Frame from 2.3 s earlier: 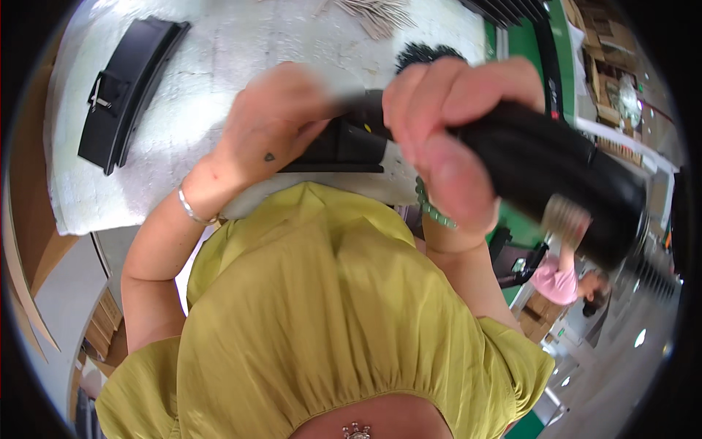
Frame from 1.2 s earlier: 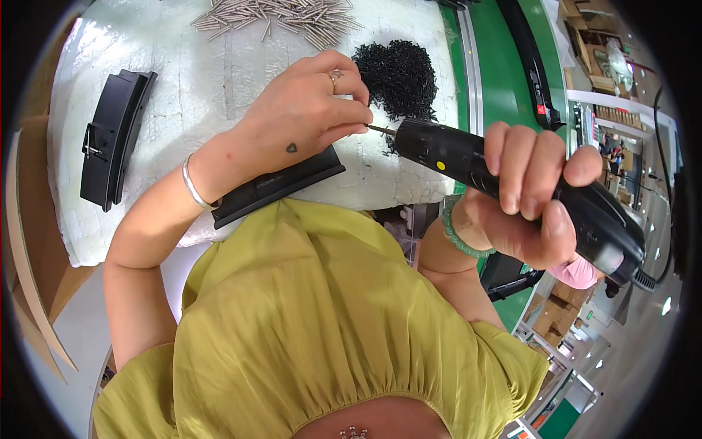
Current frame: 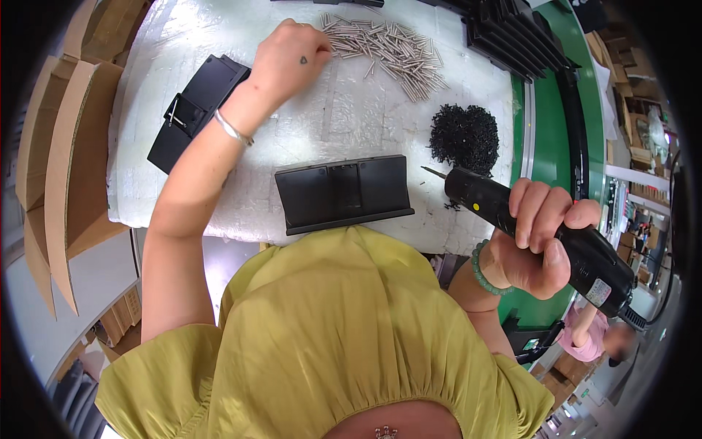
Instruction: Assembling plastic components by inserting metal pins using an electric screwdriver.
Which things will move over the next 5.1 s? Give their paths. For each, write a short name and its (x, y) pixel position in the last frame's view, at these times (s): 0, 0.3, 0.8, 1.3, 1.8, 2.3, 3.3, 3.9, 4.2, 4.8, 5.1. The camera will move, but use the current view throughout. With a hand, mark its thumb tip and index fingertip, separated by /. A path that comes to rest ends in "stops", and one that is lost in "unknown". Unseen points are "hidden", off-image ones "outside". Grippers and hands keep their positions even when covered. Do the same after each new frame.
black electric screwdriver: (532, 227) (530, 232) (480, 216) (442, 203) (428, 199) (393, 192) (519, 216) (534, 254) (531, 242) (538, 236) (526, 230)
black curved plastic panel: (344, 194) (344, 194) (344, 194) (344, 194) (344, 194) (344, 194) (363, 191) (353, 197) stops
silver metal pin: hidden hidden (334, 163) (333, 172) (335, 172) (336, 176) hidden hidden hidden (341, 183) (341, 183)
silver metal pin: hidden hidden hidden hidden hidden hidden hidden hidden hidden (368, 75) (348, 115)
left hand: (328, 56)/(327, 48) (324, 61)/(322, 55) (317, 170)/(323, 166) (315, 185)/(321, 178) (317, 186)/(324, 178) (324, 194)/(329, 186) (368, 210)/(389, 167) (414, 190)/(422, 183) (416, 170)/(431, 153) (357, 71)/(367, 63) (342, 124)/(351, 110)
right hand: (551, 252)/(574, 220) (547, 255)/(573, 222) (491, 256)/(522, 206) (441, 243)/(464, 188) (418, 237)/(443, 185) (352, 225)/(375, 173) (506, 209)/(530, 181) (566, 313)/(597, 279) (562, 289)/(587, 258) (553, 266)/(575, 231) (549, 259)/(574, 222)

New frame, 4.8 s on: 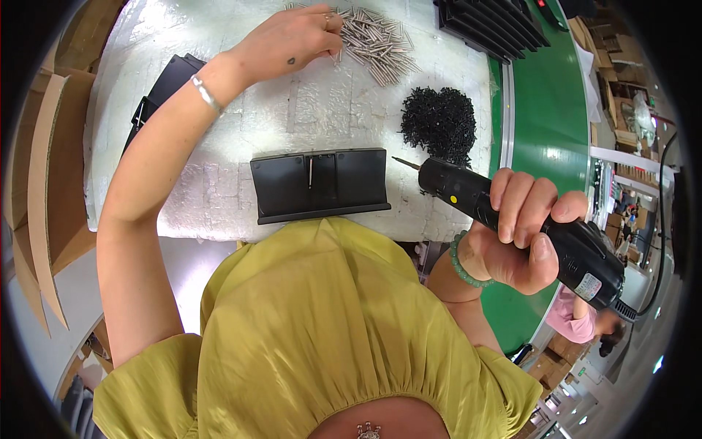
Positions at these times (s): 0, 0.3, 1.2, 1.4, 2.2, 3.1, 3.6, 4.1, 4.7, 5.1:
black electric screwdriver: (521, 217) (507, 211) (443, 186) (434, 183) (414, 180) (536, 191) (538, 200) (542, 335) (543, 276) (468, 236)
black curved plastic panel: (320, 184) (320, 184) (320, 184) (320, 184) (320, 184) (128, 69) (166, 71) (554, 195) (547, 239) (536, 278)
black curved plastic panel with pins: (162, 97) (162, 97) (162, 97) (162, 97) (162, 97) (162, 97) (186, 97) (549, 211) (549, 254) (544, 297)
silver metal pin: (335, 60) (313, 102) (325, 158) (325, 158) (327, 161) hidden hidden hidden hidden hidden
left hand: (323, 56)/(334, 48) (307, 111)/(315, 95) (311, 166)/(313, 162) (310, 166)/(311, 162) (316, 175)/(314, 172) (151, 98)/(124, 68) (170, 144)/(143, 71) (508, 211)/(548, 178) (454, 46)/(451, 27) outside
right hand: (540, 249)/(563, 211) (534, 243)/(560, 200) (443, 218)/(465, 158) (432, 214)/(456, 158) (358, 188)/(380, 139) (568, 209)/(581, 183) (559, 209)/(572, 177) (544, 367)/(562, 353) (540, 286)/(552, 261) (408, 227)/(437, 198)

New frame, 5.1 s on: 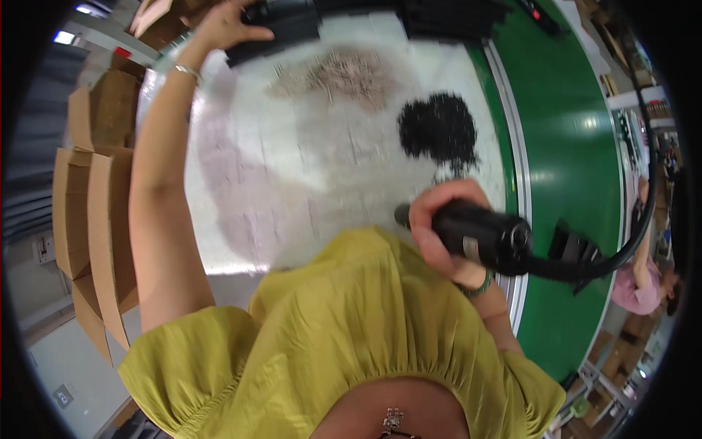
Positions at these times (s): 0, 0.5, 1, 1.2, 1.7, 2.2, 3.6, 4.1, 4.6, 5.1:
black electric screwdriver: (466, 230) (500, 242) (532, 190) (529, 185) (547, 205) (538, 206) (434, 200) (391, 184) (363, 192) (337, 200)
black curved plastic panel: (274, 19) (250, 43) (361, 201) (356, 200) (351, 209) stops
left hand: (268, 34)/outside (251, 52)/(236, 6) (353, 222)/(358, 167) (374, 206)/(376, 164) (438, 168)/(438, 157) (434, 170)/(431, 158) (325, 183)/(325, 178) (327, 192)/(329, 185) (330, 197)/(332, 186) (334, 203)/(337, 193)
right hand: (411, 234)/(426, 203) (479, 244)/(505, 209) (534, 177)/(543, 152) (527, 172)/(538, 149) (573, 213)/(593, 174) (571, 233)/(598, 189) (460, 226)/(470, 169) (400, 206)/(394, 150) (353, 224)/(360, 174) (318, 242)/(328, 202)

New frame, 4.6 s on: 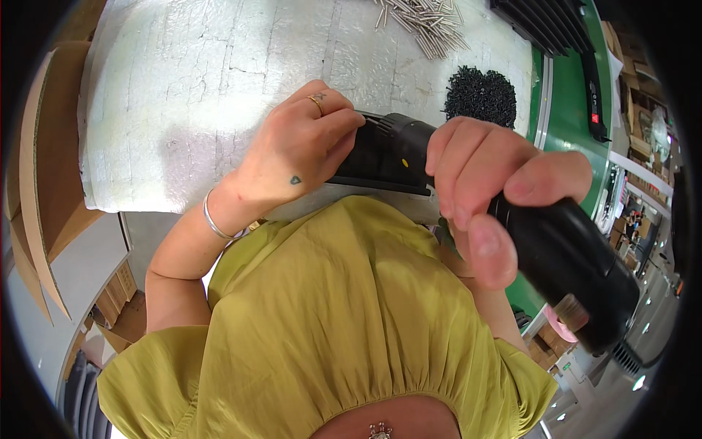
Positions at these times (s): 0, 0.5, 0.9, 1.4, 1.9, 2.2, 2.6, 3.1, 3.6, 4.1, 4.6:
black electric screwdriver: (521, 214) (494, 216) (503, 225) (568, 197) (574, 244) (573, 266) (569, 264) (558, 244) (558, 252) (545, 245) (532, 231)
black curved plastic panel: (371, 161) (371, 161) (371, 161) (372, 164) (380, 175) stops
silver metal pin: (364, 119) (359, 122) hidden hidden hidden hidden hidden (369, 161) (369, 161) (369, 161) hidden
left hand: (345, 136)/(357, 123) (348, 145)/(361, 135) (350, 150)/(359, 139) (355, 195)/(392, 139) (430, 178)/(454, 152) (439, 167)/(452, 158) (428, 163)/(435, 155) (398, 65)/(408, 55) (309, 31)/outside (366, 141)/(374, 138) (362, 143)/(369, 141)
right hand: (472, 241)/(533, 191) (409, 252)/(479, 213) (393, 228)/(467, 175) (574, 186)/(593, 167) (594, 275)/(619, 245) (592, 318)/(621, 292) (578, 322)/(613, 299) (565, 283)/(601, 257) (567, 276)/(601, 251) (539, 279)/(584, 243) (518, 261)/(562, 221)

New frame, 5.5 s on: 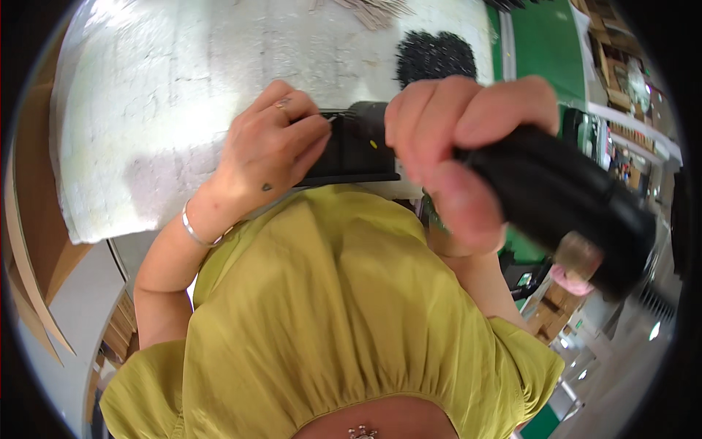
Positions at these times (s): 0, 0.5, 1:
black electric screwdriver: (510, 178) (546, 196) (555, 196)
black curved plastic panel: (340, 150) (324, 170) (330, 121)
left hand: (323, 136)/(324, 131) (292, 175)/(296, 144) (387, 108)/(401, 92)
right hand: (466, 179)/(511, 115) (543, 188)/(565, 156) (565, 203)/(587, 170)

